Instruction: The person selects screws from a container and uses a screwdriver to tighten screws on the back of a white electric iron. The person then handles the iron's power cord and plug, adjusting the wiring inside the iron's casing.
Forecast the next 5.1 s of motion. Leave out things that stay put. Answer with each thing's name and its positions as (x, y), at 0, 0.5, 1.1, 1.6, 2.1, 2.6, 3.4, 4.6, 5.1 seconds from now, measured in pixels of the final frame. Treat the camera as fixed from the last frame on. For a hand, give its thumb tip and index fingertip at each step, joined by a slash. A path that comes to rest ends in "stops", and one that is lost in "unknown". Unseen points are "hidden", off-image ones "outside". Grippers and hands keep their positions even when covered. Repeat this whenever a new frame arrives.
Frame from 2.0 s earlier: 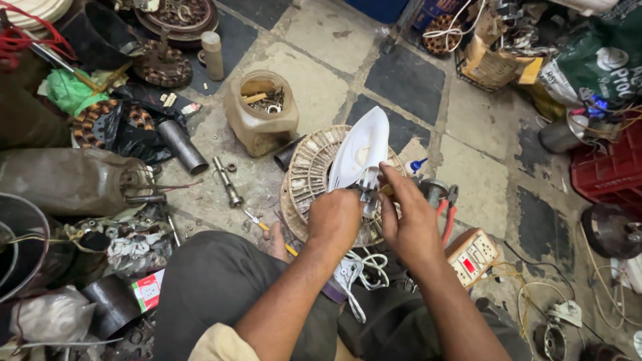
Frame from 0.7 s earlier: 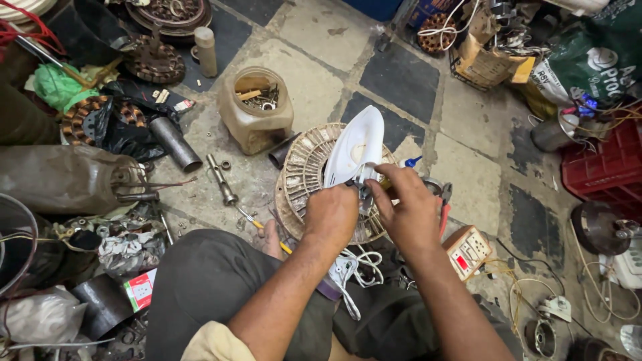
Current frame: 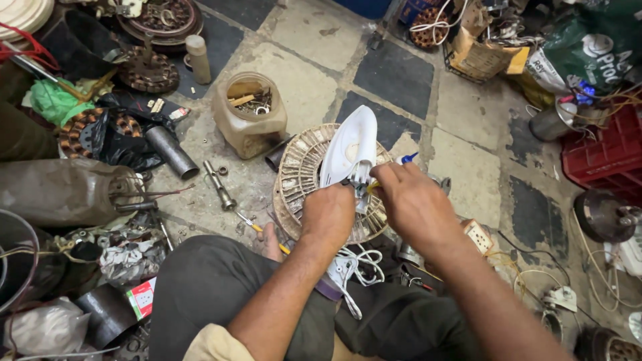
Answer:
white electric iron: (351, 150) (346, 151) (345, 150) (344, 151) (333, 156) (306, 144) (329, 158) (334, 150) (322, 152)
yellow-handled screwdriver: (373, 187) hidden hidden hidden (343, 207) (305, 197) hidden hidden (346, 200)
left hand: (344, 199)/(346, 202) (342, 199)/(342, 203) (340, 200)/(339, 205) (340, 198)/(339, 203) (333, 190)/(333, 166) (302, 175)/(311, 161) (335, 218)/(330, 201) (338, 211)/(331, 204) (336, 206)/(323, 199)
right hand: (372, 189)/(378, 175) (369, 192)/(366, 186) (359, 186)/(372, 184) (349, 190)/(362, 185) (353, 206)/(351, 197) (285, 192)/(306, 189) (334, 202)/(346, 196) (346, 200)/(351, 194) (367, 213)/(365, 202)

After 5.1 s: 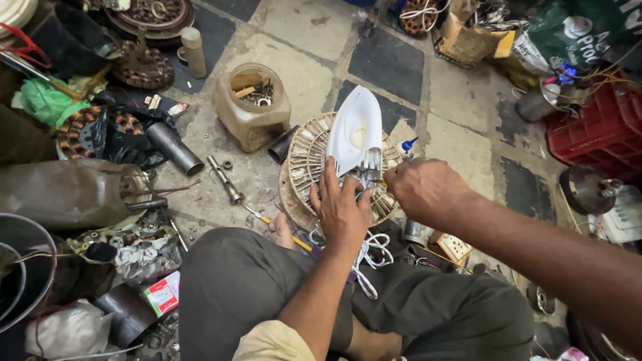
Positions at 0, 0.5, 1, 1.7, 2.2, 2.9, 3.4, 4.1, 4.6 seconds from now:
white electric iron: (356, 135) (356, 131) (358, 129) (358, 129) (357, 130) (363, 129) (361, 130) (370, 146) (387, 147)
yellow-handled screwdriver: (382, 182) (384, 177) (386, 172) hidden hidden (380, 182) (381, 179) (458, 295) hidden
left hand: (373, 188)/(360, 182) (368, 185)/(359, 177) (373, 183)/(367, 176) (374, 177)/(368, 171) (370, 179)/(364, 173) (366, 187)/(360, 182) (367, 185)/(359, 181) (384, 204)/(375, 175) (358, 198)/(348, 177)
right hand: (405, 192)/(401, 182) (410, 195)/(389, 174) (397, 176)/(387, 166) (384, 170)/(383, 163) (396, 175)/(386, 165) (396, 191)/(397, 186) (377, 183)/(389, 183) (459, 297)/(455, 283) outside

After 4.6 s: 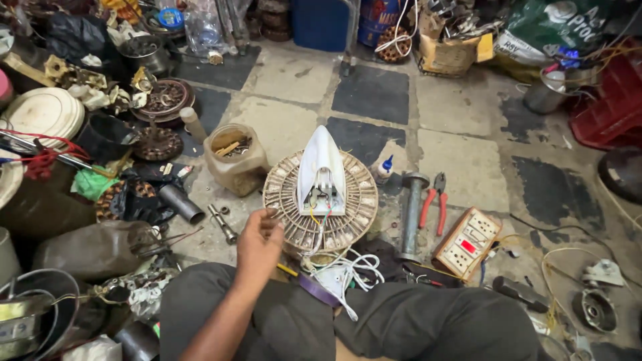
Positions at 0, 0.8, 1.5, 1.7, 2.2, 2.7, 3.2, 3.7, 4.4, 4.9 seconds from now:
white electric iron: (322, 173) (322, 173) (322, 173) (314, 164) (307, 159) (306, 159) (305, 159) (305, 160) (303, 158) (303, 154)
yellow-handled screwdriver: hidden hidden hidden (368, 202) (319, 181) (315, 180) (311, 178) (305, 176) hidden hidden
white power cord: (356, 273) (347, 271) (335, 269) stops
left hand: (287, 222)/(279, 205) (316, 237)/(311, 235) (300, 212)/(290, 204) (322, 199)/(295, 160) (315, 204)/(294, 162) (309, 203)/(292, 166) (309, 203)/(292, 166) (308, 204)/(292, 165) (308, 207)/(291, 167) (299, 211)/(286, 167)
right hand: outside (298, 288)/(300, 257) (312, 310)/(312, 282) (343, 218)/(353, 199) (326, 187)/(324, 176) (322, 187)/(318, 176) (317, 184)/(315, 174) (308, 181)/(301, 167) (291, 180)/(285, 175) (265, 181)/(274, 172)

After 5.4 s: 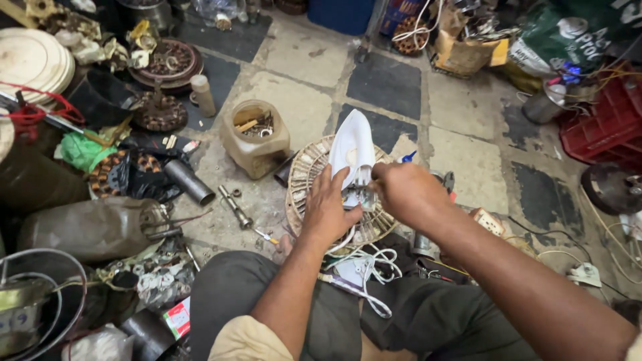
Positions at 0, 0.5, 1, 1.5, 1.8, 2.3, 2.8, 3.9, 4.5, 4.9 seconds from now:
white power cord: (376, 270) (376, 270) (376, 270) (376, 270) (376, 270) (376, 270) (390, 282) (390, 284) (419, 274) (395, 264)
white plastic iron back cover: (354, 270) (354, 270) (354, 270) (354, 270) (354, 270) (354, 270) (354, 270) (387, 259) (404, 235) (400, 258)
left hand: (362, 209)/(347, 162) (362, 208)/(348, 162) (362, 209)/(348, 161) (362, 208)/(348, 160) (370, 204)/(352, 153) (342, 217)/(340, 197) (354, 247)/(349, 243) (335, 210)/(344, 207) (451, 271)/(456, 253) (430, 257)/(414, 258)
right hand: (354, 179)/(358, 171) (343, 179)/(351, 170) (354, 188)/(346, 173) (343, 167)/(353, 168) (365, 171)/(376, 165) outside/(462, 352) outside (429, 271)/(430, 258) (470, 276)/(468, 275) (475, 250)/(456, 258)

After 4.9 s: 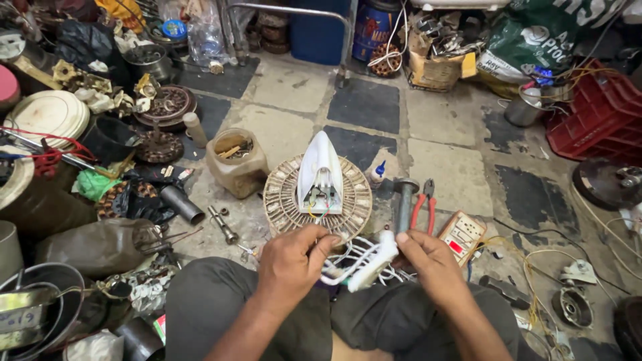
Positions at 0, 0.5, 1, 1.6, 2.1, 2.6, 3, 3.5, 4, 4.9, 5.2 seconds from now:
white power cord: (348, 261) (369, 238) (387, 230) (376, 216) (392, 188) (381, 209) (373, 260) (384, 266) (368, 254) (375, 261) (366, 216)
white plastic iron back cover: (373, 262) (344, 269) (337, 237) (401, 197) (411, 205) (402, 208) (379, 199) (363, 209) (342, 198) (351, 234) (354, 244)
left hand: (337, 238)/(328, 241) (346, 237)/(334, 203) (333, 218)/(328, 194) (335, 250)/(328, 213) (345, 197)/(356, 181) (357, 203)/(363, 191) (357, 190)/(357, 189) (356, 190)/(357, 180) (341, 210)/(328, 188) (343, 238)/(344, 225) (307, 196)/(300, 184)
right hand: (404, 237)/(393, 248) (405, 216)/(383, 216) (454, 202)/(450, 206) (417, 188)/(404, 189) (424, 204)/(425, 179) (392, 217)/(402, 186) (371, 197)/(386, 177) (371, 202)/(375, 182) (354, 212)/(358, 208) (339, 208)/(349, 189) (350, 207)/(355, 199)

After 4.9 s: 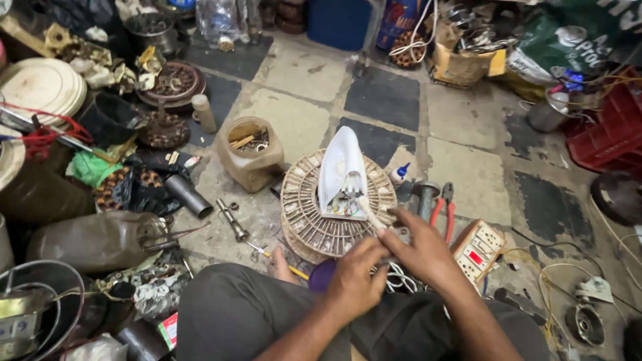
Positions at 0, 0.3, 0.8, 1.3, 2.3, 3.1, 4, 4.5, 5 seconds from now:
white electric iron: (343, 173) (343, 173) (342, 167) (342, 165) (343, 163) (342, 163) (336, 164) stops
white power cord: (397, 276) (385, 222) (446, 267) (441, 258) (448, 272) (438, 275) (343, 209) (340, 207) (340, 214)
white plastic iron back cover: (383, 253) (382, 260) hidden hidden hidden (349, 259) (326, 247) (323, 243) (339, 219)
left hand: (384, 264)/(386, 251) (343, 212)/(336, 198) (345, 211)/(340, 203) (342, 203)/(326, 195) (347, 200)/(335, 180) (345, 195)/(335, 184) (342, 194)/(329, 181) stops
right hand: (379, 230)/(388, 206) (387, 225)/(391, 216) (369, 224)/(369, 202) (364, 211)/(367, 197) (365, 213)/(373, 211) (355, 222)/(362, 209) (340, 220)/(352, 200) (334, 232)/(351, 199) (357, 200)/(364, 175)

